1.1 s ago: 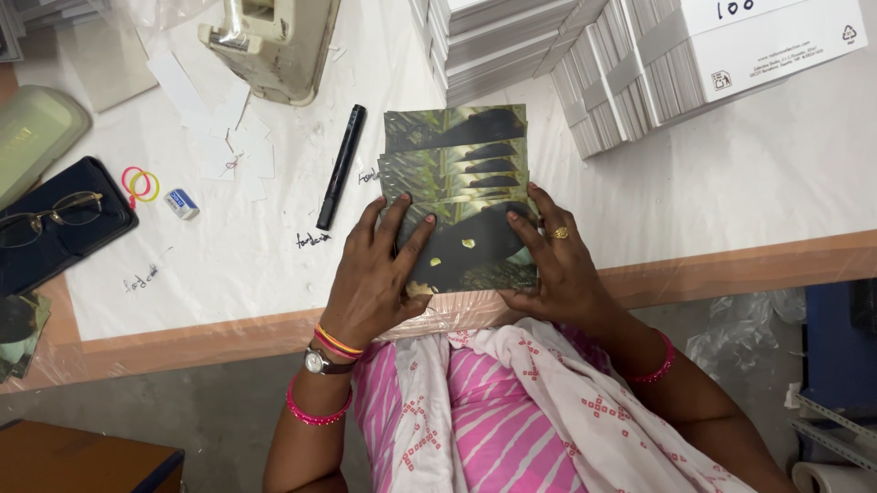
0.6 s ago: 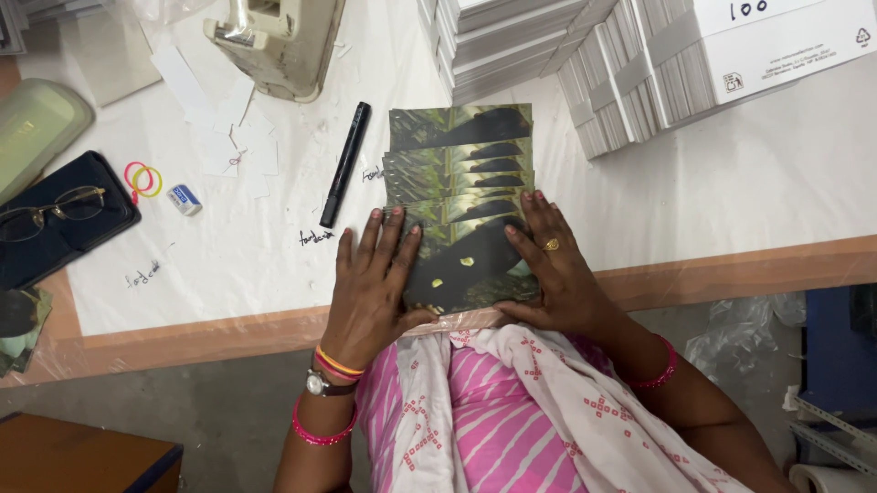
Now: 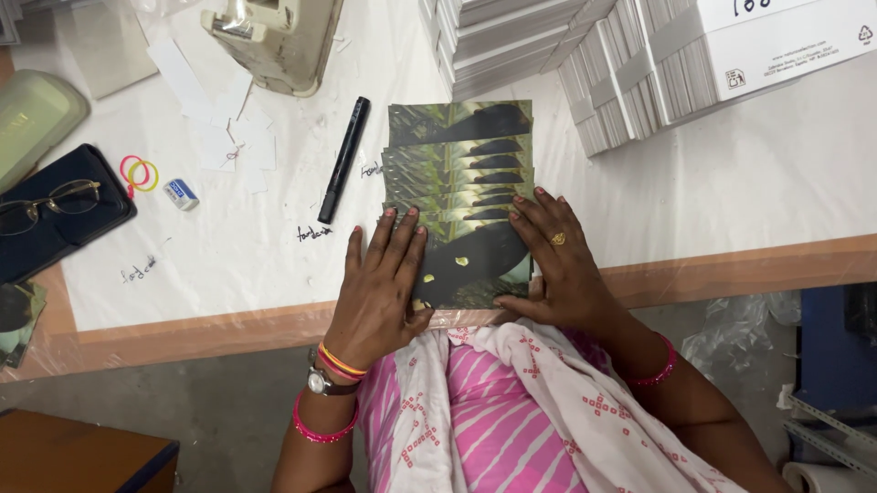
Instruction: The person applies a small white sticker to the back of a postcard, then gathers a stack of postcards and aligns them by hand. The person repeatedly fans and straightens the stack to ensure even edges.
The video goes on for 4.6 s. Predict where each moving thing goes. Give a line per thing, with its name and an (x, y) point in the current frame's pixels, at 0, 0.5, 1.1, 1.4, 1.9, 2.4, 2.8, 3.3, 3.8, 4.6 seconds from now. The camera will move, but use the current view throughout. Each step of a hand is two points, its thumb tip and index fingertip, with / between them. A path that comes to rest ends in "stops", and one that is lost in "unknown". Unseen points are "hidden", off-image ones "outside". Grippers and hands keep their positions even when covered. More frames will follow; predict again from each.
left hand: (429, 313)/(421, 225) (440, 329)/(435, 238) (437, 327)/(429, 238) (436, 332)/(426, 244) (440, 298)/(387, 240) (443, 311)/(421, 221) (436, 342)/(431, 246) (429, 319)/(429, 234) (432, 318)/(434, 237) (428, 322)/(438, 243)
right hand: (496, 301)/(512, 213) (490, 300)/(511, 214) (481, 278)/(507, 209) (481, 277)/(512, 210) (503, 312)/(519, 242) (483, 322)/(518, 237) (489, 322)/(515, 237) (513, 300)/(525, 224) (514, 315)/(534, 218) (517, 294)/(520, 211)

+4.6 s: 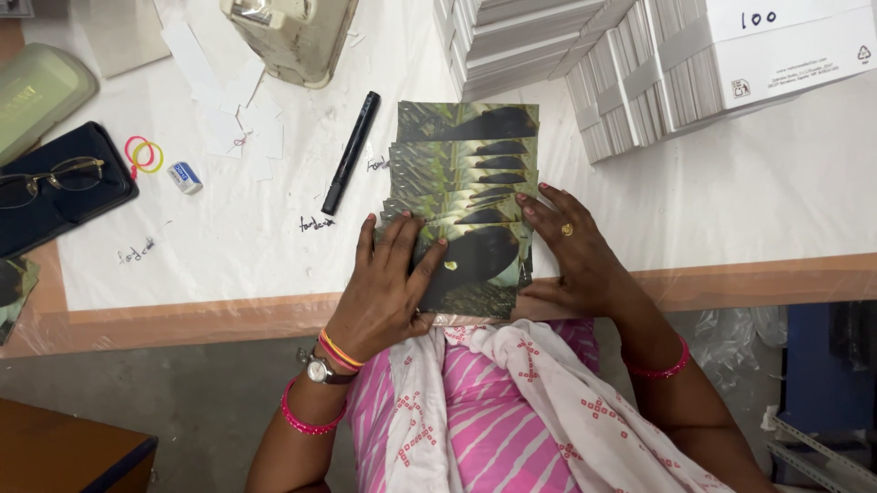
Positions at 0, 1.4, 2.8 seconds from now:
left hand: (428, 316)/(442, 236) (420, 317)/(427, 239) (418, 318)/(392, 237)
right hand: (517, 293)/(525, 208) (506, 307)/(513, 228) (510, 305)/(512, 246)

